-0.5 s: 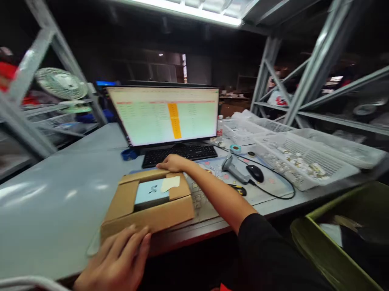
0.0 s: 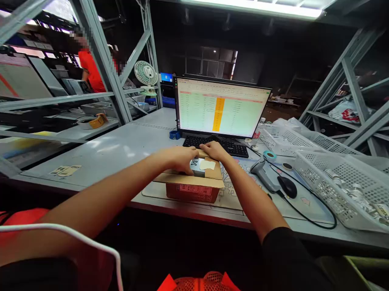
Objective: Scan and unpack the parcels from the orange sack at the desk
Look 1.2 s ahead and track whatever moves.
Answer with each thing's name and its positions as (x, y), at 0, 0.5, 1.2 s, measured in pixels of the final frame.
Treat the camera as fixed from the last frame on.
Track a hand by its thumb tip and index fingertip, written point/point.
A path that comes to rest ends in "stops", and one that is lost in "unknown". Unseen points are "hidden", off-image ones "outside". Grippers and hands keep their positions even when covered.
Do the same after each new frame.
brown cardboard box: (193, 179) (193, 178) (200, 175)
left hand: (191, 173)/(197, 159) (197, 173)/(199, 159) (193, 173)/(188, 154)
right hand: (200, 145)/(204, 153) (201, 168)/(200, 170) (240, 192)/(233, 175)

